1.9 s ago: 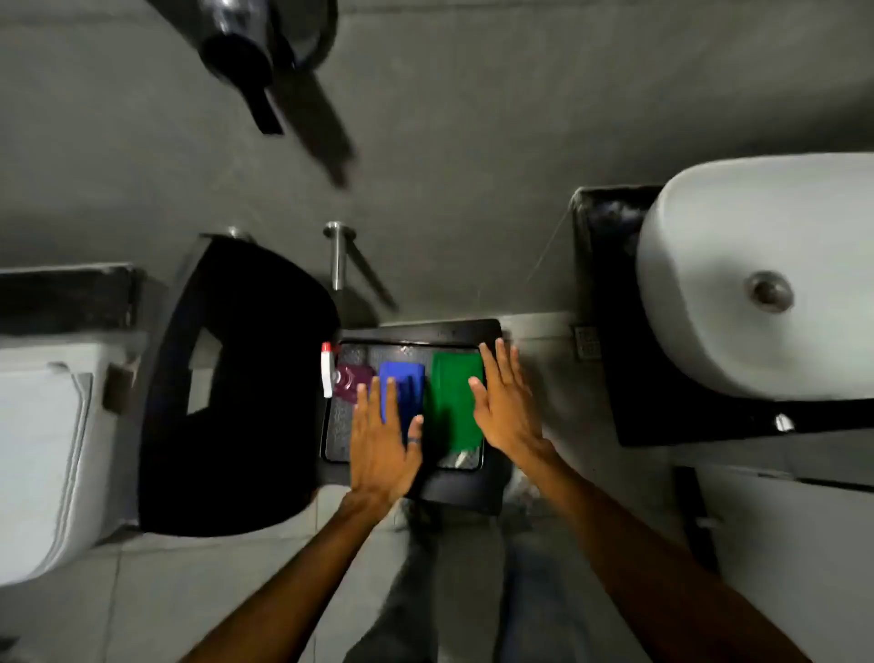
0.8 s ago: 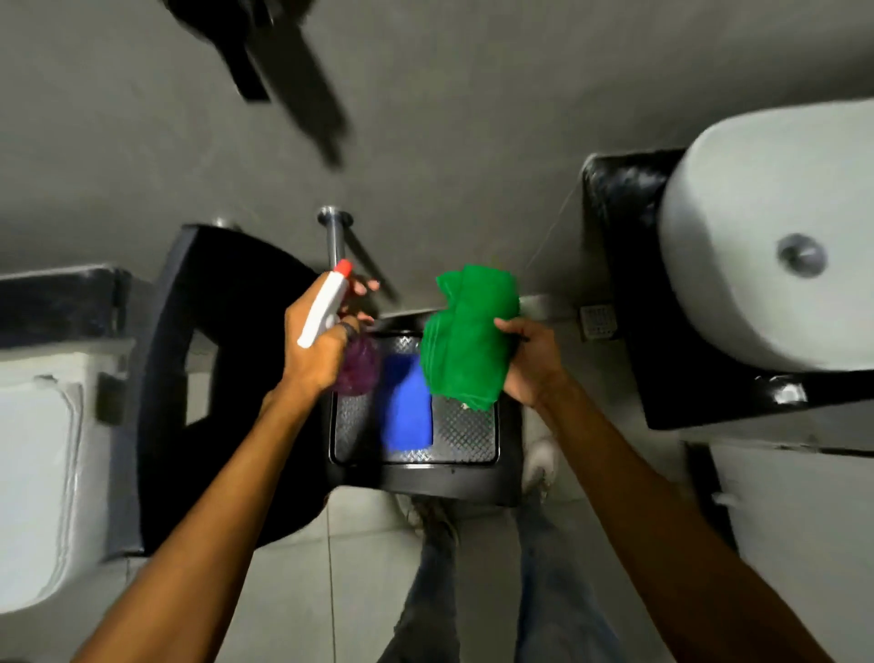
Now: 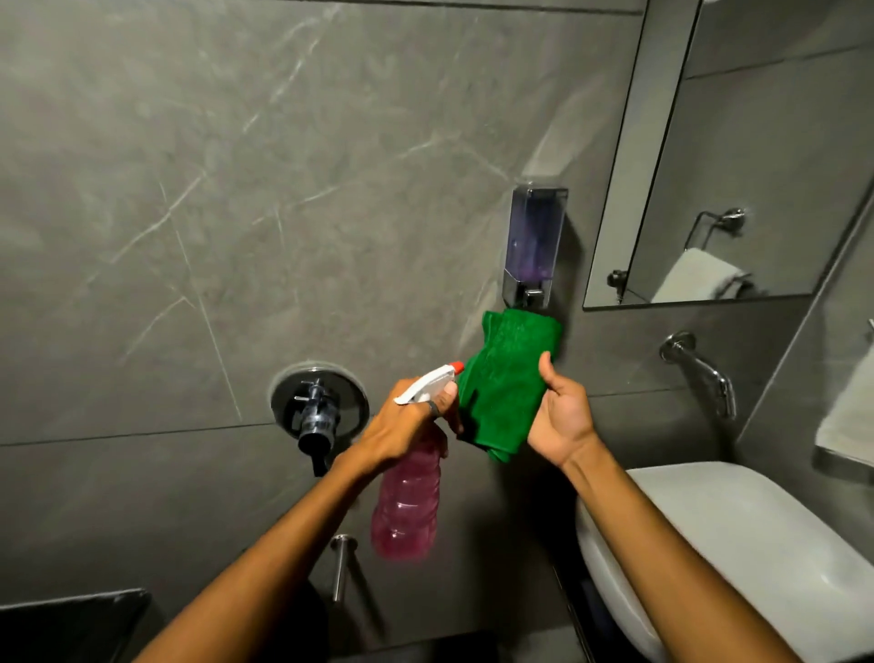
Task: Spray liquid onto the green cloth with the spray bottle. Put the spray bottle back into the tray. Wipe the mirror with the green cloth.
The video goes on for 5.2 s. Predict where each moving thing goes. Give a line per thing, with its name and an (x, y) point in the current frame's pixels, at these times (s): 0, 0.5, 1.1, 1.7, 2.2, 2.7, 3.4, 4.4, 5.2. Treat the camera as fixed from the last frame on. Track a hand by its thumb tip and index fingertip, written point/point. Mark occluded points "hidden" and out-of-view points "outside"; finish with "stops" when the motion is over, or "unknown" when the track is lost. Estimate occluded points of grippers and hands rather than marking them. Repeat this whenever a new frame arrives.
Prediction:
pink spray bottle with white nozzle: (410, 481) (400, 538) (381, 573) outside outside hidden hidden hidden hidden
green cloth: (507, 383) (510, 378) (493, 400) (457, 582) (445, 635) (483, 527) (693, 290) (781, 245) (677, 143)
left hand: (453, 383)/(463, 389) (443, 433)/(451, 457) (432, 468)/(438, 482) outside outside (458, 539)/(464, 533) (609, 161)/(597, 155) (609, 96)/(622, 21) (610, 89)/(620, 18)
right hand: (537, 353)/(495, 356) (539, 350)/(502, 352) (520, 373)/(491, 375) (483, 555)/(455, 554) (476, 608)/(447, 602) (529, 482)/(481, 484) (741, 278)/(701, 261) (769, 239)/(790, 212) (626, 136)/(647, 86)

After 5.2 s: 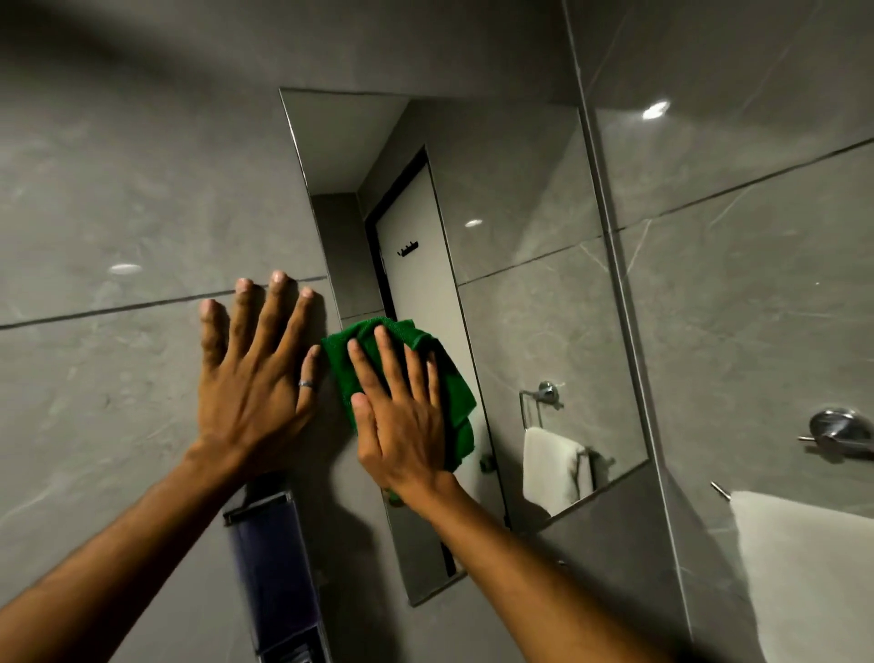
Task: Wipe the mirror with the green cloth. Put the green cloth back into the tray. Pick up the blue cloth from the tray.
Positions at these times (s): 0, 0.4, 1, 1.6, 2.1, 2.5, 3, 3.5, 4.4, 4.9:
green cloth: (403, 399) (474, 298) (526, 279) (412, 158) (578, 222) (388, 300) outside hidden hidden hidden
left hand: (316, 354)/(298, 289) (301, 261)/(282, 192) (307, 256)/(283, 186) (308, 265)/(268, 197) (307, 264)/(269, 198) (308, 269)/(282, 205) outside unknown
right hand: (360, 392)/(361, 340) (447, 290)/(452, 240) (508, 256)/(519, 218) (378, 138)/(376, 97) (560, 190)/(577, 168) (355, 271)/(353, 243) unknown

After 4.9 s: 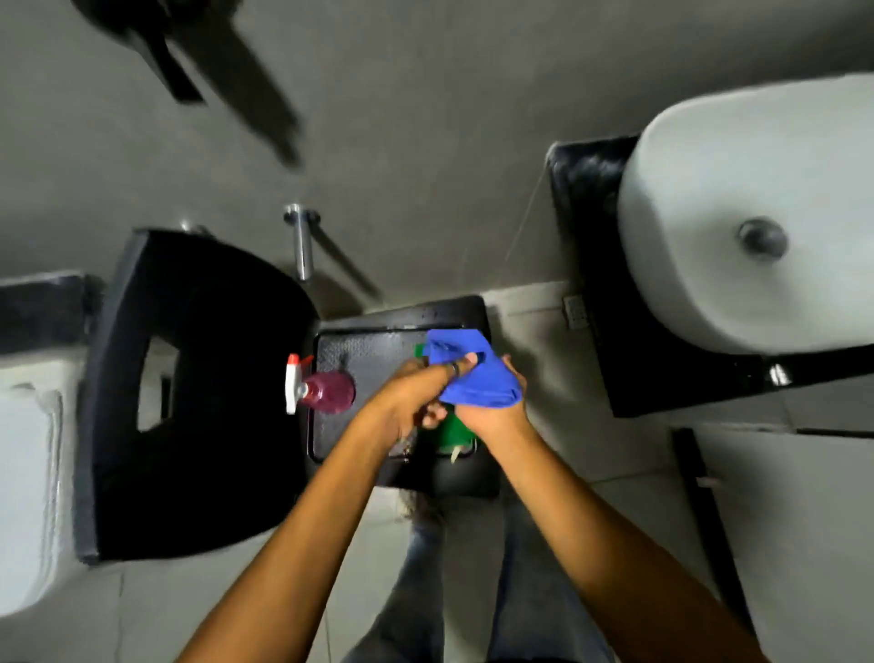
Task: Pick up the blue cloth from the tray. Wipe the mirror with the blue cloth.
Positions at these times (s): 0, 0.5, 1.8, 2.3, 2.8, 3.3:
blue cloth: (472, 369) outside hidden hidden hidden hidden
right hand: (503, 362)/(468, 350) outside unknown

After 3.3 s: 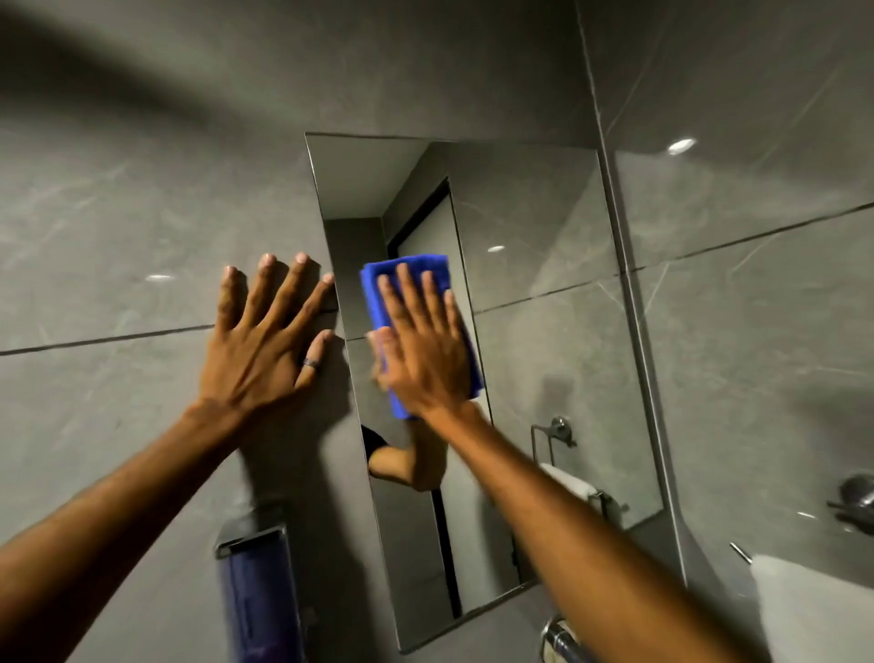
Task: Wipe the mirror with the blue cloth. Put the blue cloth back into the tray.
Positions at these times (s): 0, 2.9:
right hand: (380, 330)/(388, 281) outside

